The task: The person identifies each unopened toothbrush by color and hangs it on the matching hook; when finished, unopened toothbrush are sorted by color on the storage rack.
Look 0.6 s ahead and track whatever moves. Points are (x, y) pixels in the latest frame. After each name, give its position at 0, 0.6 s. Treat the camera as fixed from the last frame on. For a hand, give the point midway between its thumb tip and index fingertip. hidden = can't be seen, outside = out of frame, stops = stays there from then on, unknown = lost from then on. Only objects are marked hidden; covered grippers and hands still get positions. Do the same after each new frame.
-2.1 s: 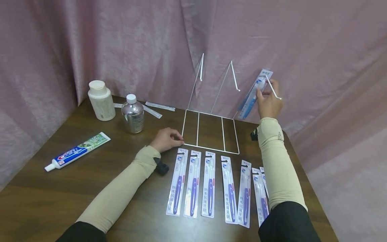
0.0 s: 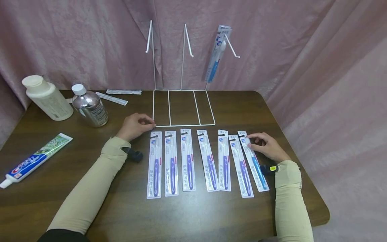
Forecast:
packaged blue toothbrush: (253, 161) (253, 121)
right hand: (246, 142) (254, 104)

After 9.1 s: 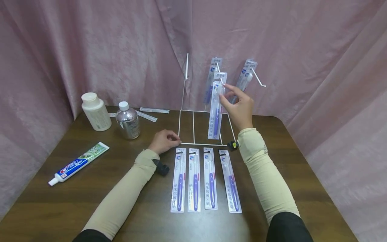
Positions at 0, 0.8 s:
packaged purple toothbrush: (216, 106) (212, 84)

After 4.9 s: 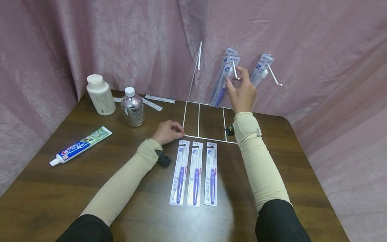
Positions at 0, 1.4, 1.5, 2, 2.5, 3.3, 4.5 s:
packaged purple toothbrush: (211, 174) (211, 173) (211, 173) (213, 172) (229, 132) (224, 97) (224, 85)
right hand: (229, 74) (212, 154) (211, 154) (213, 152) (230, 117) (230, 86) (232, 132)

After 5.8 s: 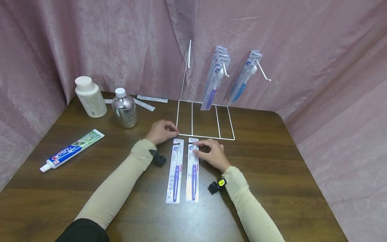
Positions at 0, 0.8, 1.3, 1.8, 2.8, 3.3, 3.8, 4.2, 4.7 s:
packaged purple toothbrush: (192, 170) (216, 113) (216, 100) (216, 88) (216, 87) (216, 87) (216, 87) (216, 87) hidden
packaged purple toothbrush: (175, 171) (175, 171) (175, 171) (175, 171) (175, 171) (176, 171) (199, 151) (222, 117) (221, 103)
right hand: (192, 148) (223, 98) (221, 86) (222, 83) (175, 149) (177, 149) (197, 130) (228, 101) (226, 87)

